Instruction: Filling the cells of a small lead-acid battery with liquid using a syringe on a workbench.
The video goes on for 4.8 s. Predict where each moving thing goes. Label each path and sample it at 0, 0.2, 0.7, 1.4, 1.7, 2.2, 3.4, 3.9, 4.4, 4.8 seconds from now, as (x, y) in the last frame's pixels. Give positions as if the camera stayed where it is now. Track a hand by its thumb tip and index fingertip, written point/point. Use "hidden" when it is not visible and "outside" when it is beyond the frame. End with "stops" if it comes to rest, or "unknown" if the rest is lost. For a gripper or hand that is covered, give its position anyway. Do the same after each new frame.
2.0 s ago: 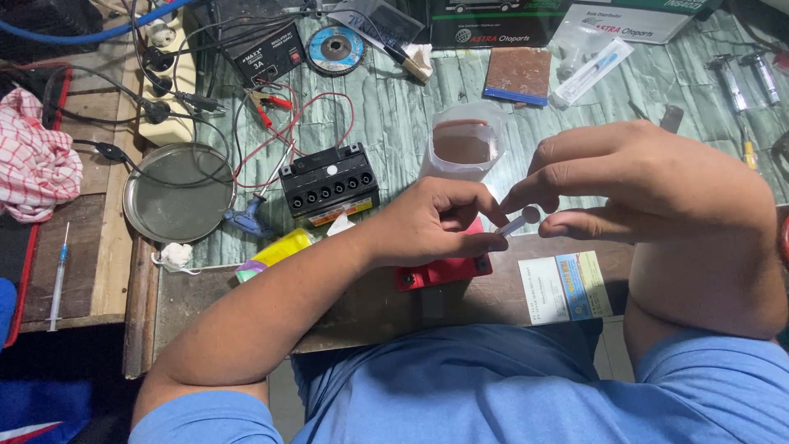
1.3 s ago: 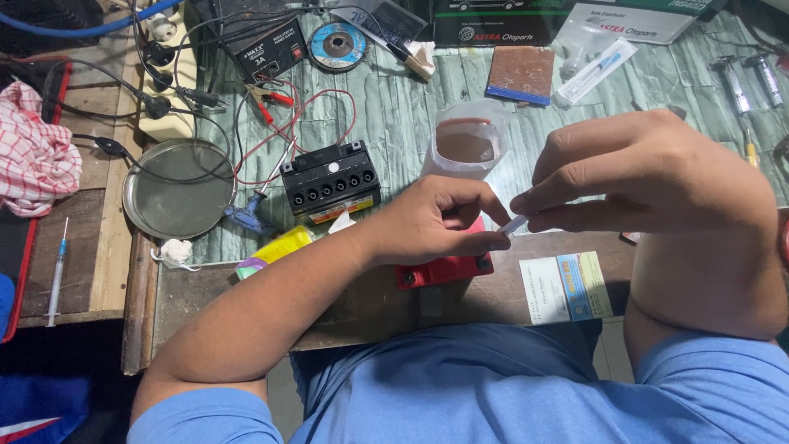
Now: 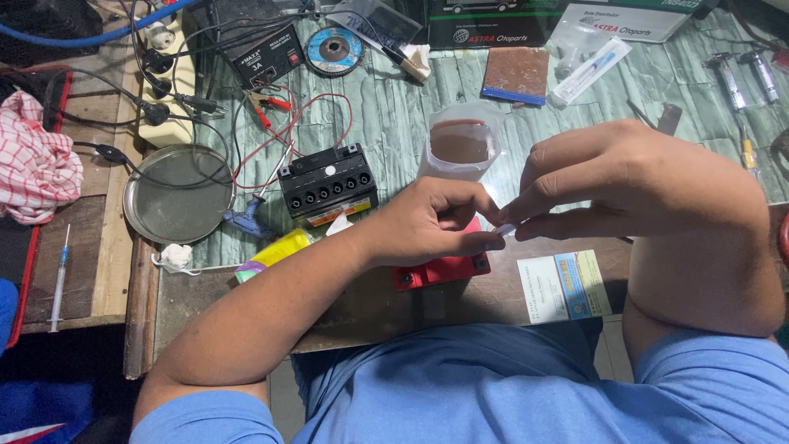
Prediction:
left hand: (501, 243)/(496, 235) (499, 245)/(499, 234) (500, 247)/(496, 236) (502, 248)/(496, 237) (501, 248)/(500, 236) (499, 248)/(500, 235) (489, 251)/(470, 216) (472, 238)/(467, 195) (455, 220)/(448, 199) (455, 208)/(449, 199)
right hand: (533, 238)/(508, 221) (531, 243)/(506, 220) (535, 233)/(520, 217) (542, 229)/(527, 210) (539, 230)/(527, 209) (540, 226)/(526, 208) (523, 222)/(470, 208) (533, 203)/(477, 202) (524, 220)/(480, 237) (545, 204)/(490, 221)

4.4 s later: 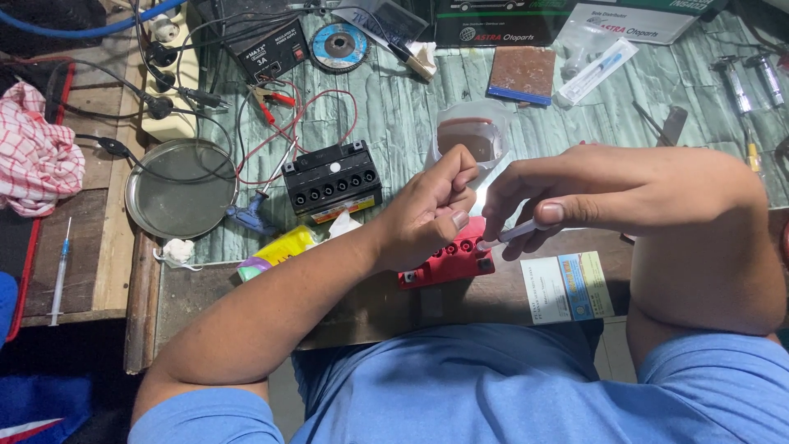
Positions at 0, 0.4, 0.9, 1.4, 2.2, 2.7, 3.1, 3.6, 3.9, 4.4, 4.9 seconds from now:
clear plastic syringe with blue needle hub: (515, 232) (524, 228) (643, 145) (598, 79) (584, 84) (579, 87) (591, 159) (522, 225) (508, 222) (501, 229) (495, 233)
left hand: (463, 218)/(456, 196) (463, 206)/(457, 197) (456, 202)/(455, 198) (466, 204)/(450, 218) (468, 209)/(452, 221) (465, 209)/(451, 221) (461, 204)/(449, 216) (462, 201)/(449, 218) (461, 200)/(450, 219) (465, 203)/(456, 220) (480, 219)/(474, 224)
right hand: (535, 218)/(488, 235) (557, 202)/(499, 220) (703, 132)/(657, 103) outside/(615, 24) (672, 27)/(622, 28) (653, 41)/(627, 28) (678, 116)/(656, 106) (571, 205)/(549, 210) (540, 209)/(519, 219) (529, 231)/(513, 230) (521, 239)/(506, 228)

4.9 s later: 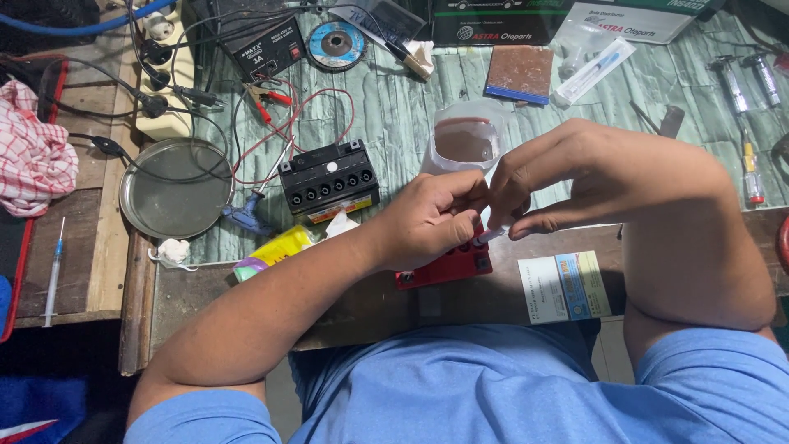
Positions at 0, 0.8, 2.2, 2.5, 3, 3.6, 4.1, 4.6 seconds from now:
clear plastic syringe with blue needle hub: (493, 233) (498, 229) (500, 225) (502, 222) (506, 217) (509, 237) (524, 229) (636, 97)
left hand: (477, 218)/(472, 223) (498, 233)/(495, 229) (501, 242)/(488, 227) (501, 244)/(494, 227) (502, 243)/(492, 227) (499, 256)/(487, 235) (496, 260)/(457, 212) (495, 245)/(438, 218)
right hand: (519, 239)/(504, 227) (510, 230)/(507, 220) (529, 228)/(500, 211) (531, 224)/(513, 200) (539, 208)/(512, 189) (529, 231)/(486, 239) (574, 208)/(507, 213) (762, 38)/(670, 42)

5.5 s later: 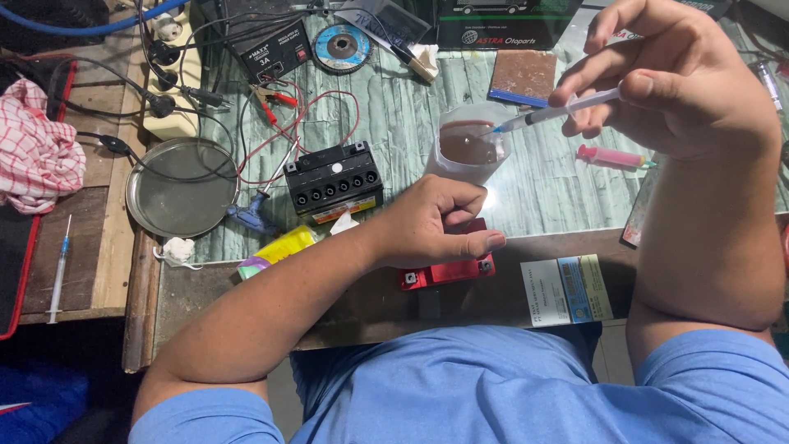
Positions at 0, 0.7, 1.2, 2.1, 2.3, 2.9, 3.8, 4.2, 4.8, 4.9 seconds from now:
clear plastic syringe with blue needle hub: (555, 112) (541, 113) (572, 117) (496, 172) (496, 169) (513, 166) (531, 176) (536, 169) (532, 158) (533, 159)
left hand: (499, 242)/(443, 223) (499, 240)/(442, 223) (494, 237)/(443, 223) (486, 172)/(497, 150) (487, 169)/(496, 150) (494, 152)/(496, 144) (486, 146)/(507, 149) (491, 156)/(500, 152) (478, 153)/(498, 126) (478, 150)/(495, 128)
right hand: (626, 85)/(593, 46) (599, 86)/(591, 46) (640, 104)/(629, 85) (509, 203)/(507, 184) (513, 196)/(518, 187) (540, 191)/(582, 168) (576, 214)/(638, 208) (597, 236)/(534, 91) (603, 178)/(506, 118) (604, 184)/(513, 122)

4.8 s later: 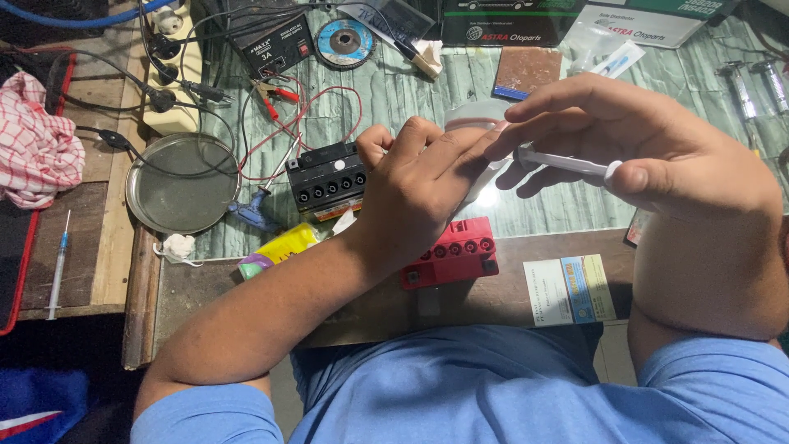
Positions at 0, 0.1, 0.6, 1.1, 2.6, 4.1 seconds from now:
clear plastic syringe with blue needle hub: (540, 158) (541, 159) (601, 106) (593, 84) (573, 98) (546, 107)
left hand: (483, 152)/(504, 125) (484, 150)/(502, 126) (526, 259)/(495, 258) (526, 291)/(493, 279) (521, 283)/(488, 273) (522, 283)/(487, 275)
right hand: (614, 179)/(513, 117) (614, 186)/(521, 121) (746, 79)/(593, 54) (723, 37)/(589, 38) (649, 81)/(598, 67) (601, 94)/(582, 72)

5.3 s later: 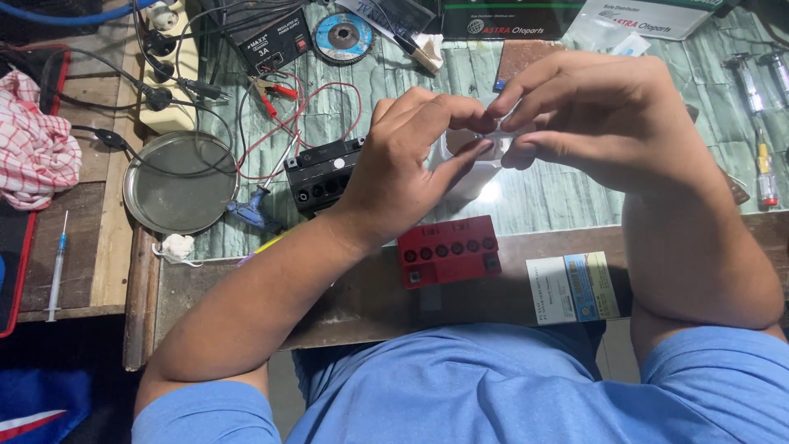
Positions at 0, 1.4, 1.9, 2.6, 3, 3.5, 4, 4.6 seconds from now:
clear plastic syringe with blue needle hub: (498, 130) (495, 127) (493, 126) (515, 133) (559, 105) (572, 106) (564, 109) (565, 119)
left hand: (489, 150)/(483, 119) (492, 141)/(503, 114) (500, 145)/(508, 112) (511, 147)/(503, 72) (530, 194)/(536, 155) (549, 302)/(526, 291) stops
right hand: (516, 147)/(510, 131) (499, 125)/(503, 119) (511, 121)/(518, 121) (560, 131)/(530, 100) (624, 92)/(593, 56) (641, 90)/(602, 45) (636, 103)/(607, 49) (629, 111)/(614, 61)

